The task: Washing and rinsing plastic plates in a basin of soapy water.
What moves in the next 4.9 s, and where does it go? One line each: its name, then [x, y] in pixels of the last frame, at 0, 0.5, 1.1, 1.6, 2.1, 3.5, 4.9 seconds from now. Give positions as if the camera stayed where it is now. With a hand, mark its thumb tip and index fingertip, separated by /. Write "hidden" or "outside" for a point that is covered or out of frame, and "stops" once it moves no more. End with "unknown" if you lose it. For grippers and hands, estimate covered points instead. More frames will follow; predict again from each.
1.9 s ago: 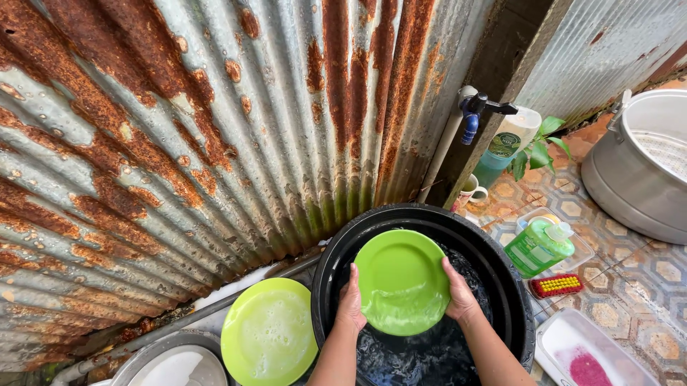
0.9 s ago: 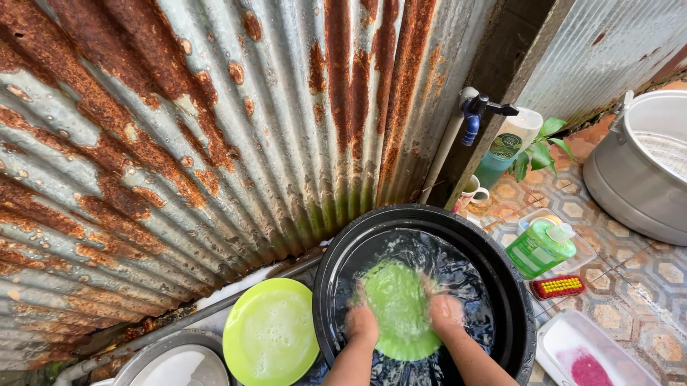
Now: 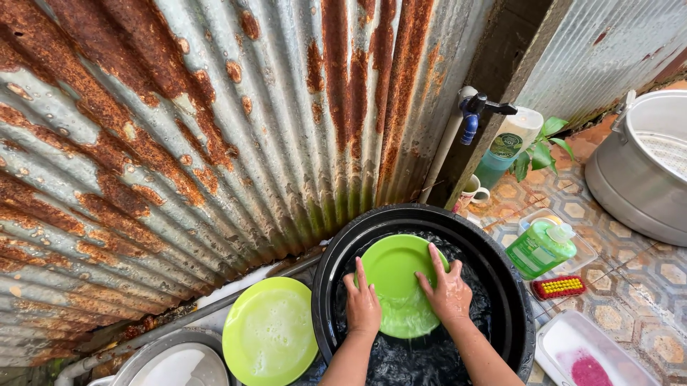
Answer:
green plastic plate: [404, 286] [402, 298] [397, 309] [398, 290] [402, 284] [400, 296] [398, 300]
left hand: [371, 285]/[354, 257] [379, 301]/[357, 269] [366, 319]/[352, 284] [365, 292]/[355, 260] [369, 285]/[354, 257] [369, 298]/[359, 262] [381, 312]/[357, 282]
right hand: [419, 275]/[432, 244] [420, 284]/[419, 257] [435, 300]/[413, 272] [426, 284]/[419, 256] [429, 269]/[426, 245] [430, 281]/[440, 270] [424, 298]/[422, 266]

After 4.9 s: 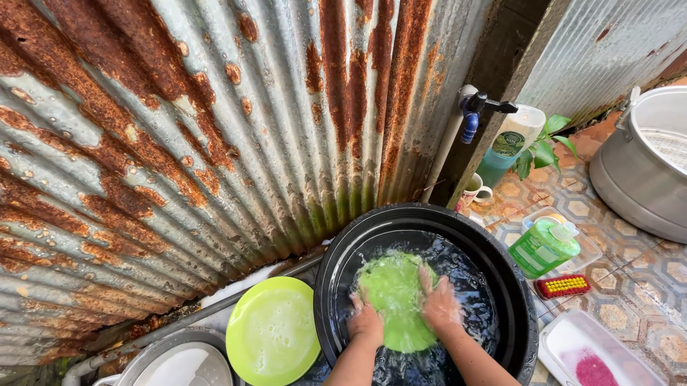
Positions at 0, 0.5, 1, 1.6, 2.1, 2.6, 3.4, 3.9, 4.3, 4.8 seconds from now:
green plastic plate: [399, 301] [398, 296] [402, 287] [402, 302] [400, 309] [400, 285] [399, 302] [404, 310] [401, 296] [403, 290]
left hand: [383, 313]/[359, 283] [366, 297]/[355, 263] [368, 287]/[356, 259] [381, 308]/[356, 276] [369, 318]/[359, 279] [365, 288]/[357, 257] [384, 312]/[357, 281] [371, 321]/[361, 284] [369, 299]/[360, 264] [369, 298]/[360, 262]
right hand: [426, 299]/[424, 267] [436, 299]/[423, 265] [430, 274]/[432, 249] [426, 289]/[425, 261] [432, 301]/[426, 275] [432, 277]/[430, 250] [417, 289]/[423, 260] [438, 305]/[424, 274] [437, 299]/[424, 259] [436, 276]/[428, 250]

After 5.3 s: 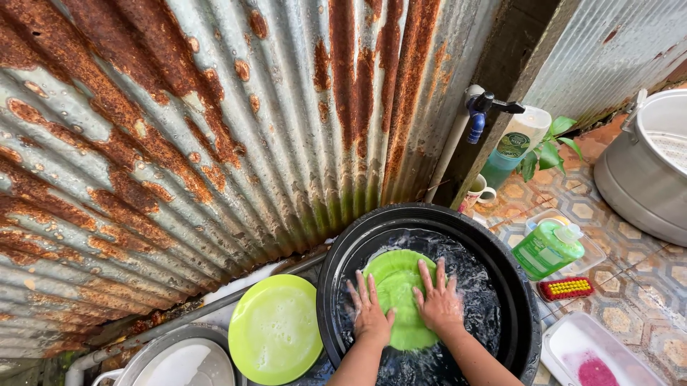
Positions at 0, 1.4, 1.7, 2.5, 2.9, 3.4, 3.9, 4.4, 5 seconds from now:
green plastic plate: [404, 299] [406, 284] [404, 294] [402, 310] [401, 296] [408, 283] [406, 296] [402, 307] [401, 284]
left hand: [393, 309]/[368, 273] [372, 285]/[359, 257] [375, 295]/[357, 265] [368, 310]/[364, 302] [369, 297]/[360, 261] [375, 283]/[360, 254] [383, 302]/[360, 272] [379, 318]/[359, 285] [366, 289]/[357, 252]
right hand: [414, 290]/[421, 260] [436, 274]/[436, 248] [432, 281]/[433, 253] [427, 295]/[439, 279] [427, 291]/[429, 263] [436, 268]/[437, 244] [433, 283]/[429, 257] [440, 298]/[432, 274] [429, 275]/[434, 248]

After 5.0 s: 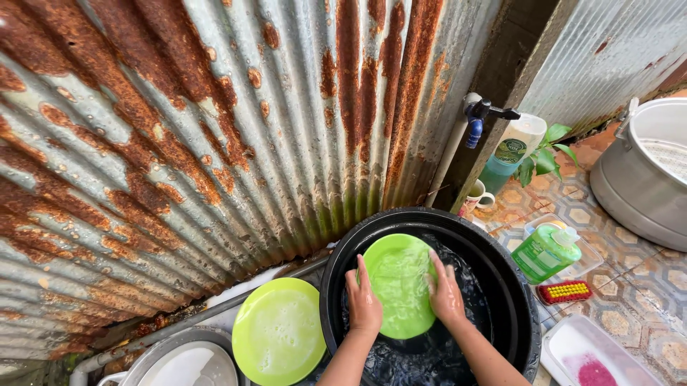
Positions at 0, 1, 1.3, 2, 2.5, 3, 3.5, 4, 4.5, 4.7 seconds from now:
green plastic plate: [400, 286] [196, 330] outside outside outside stops
lime-yellow plastic plate: [280, 331] [280, 331] [280, 331] [280, 331] [280, 331] [280, 331] [280, 331] [265, 330] [240, 332] [231, 330]
left hand: [366, 291]/[358, 255] [113, 340]/[74, 315] outside outside outside [246, 348]/[234, 330] [266, 331]/[240, 328] [261, 335]/[245, 336] [243, 319]/[233, 312] [255, 302]/[252, 289]
right hand: [427, 278]/[433, 252] [257, 319]/[252, 302] outside outside outside [310, 282]/[310, 269] [403, 271]/[405, 269] [416, 277]/[420, 274] [385, 273]/[366, 284] [317, 261]/[294, 274]

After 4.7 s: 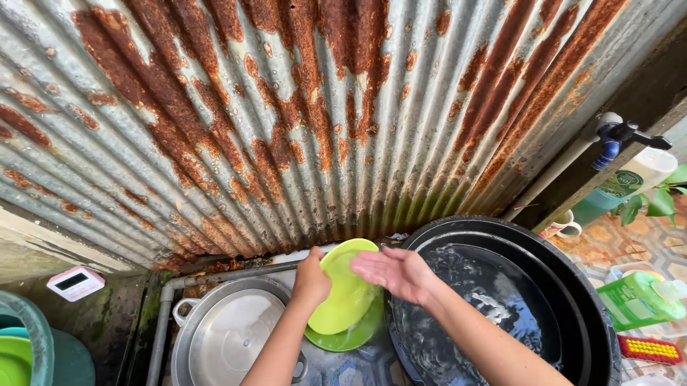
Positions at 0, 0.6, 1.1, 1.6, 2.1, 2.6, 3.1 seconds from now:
lime-yellow plastic plate: [343, 286] [319, 285] [321, 287] [333, 284] [459, 250] [475, 299] [469, 311]
left hand: [322, 271]/[321, 258] [322, 304]/[347, 285] [330, 311]/[351, 290] [337, 302]/[357, 280] [388, 268]/[415, 234] [419, 285]/[416, 260] [417, 304]/[403, 284]
right hand: [391, 248]/[366, 254] [471, 293]/[451, 295] [454, 258]/[446, 255] [426, 259]/[401, 266] [465, 258]/[453, 255] [479, 296]/[491, 292] [479, 321]/[496, 305]

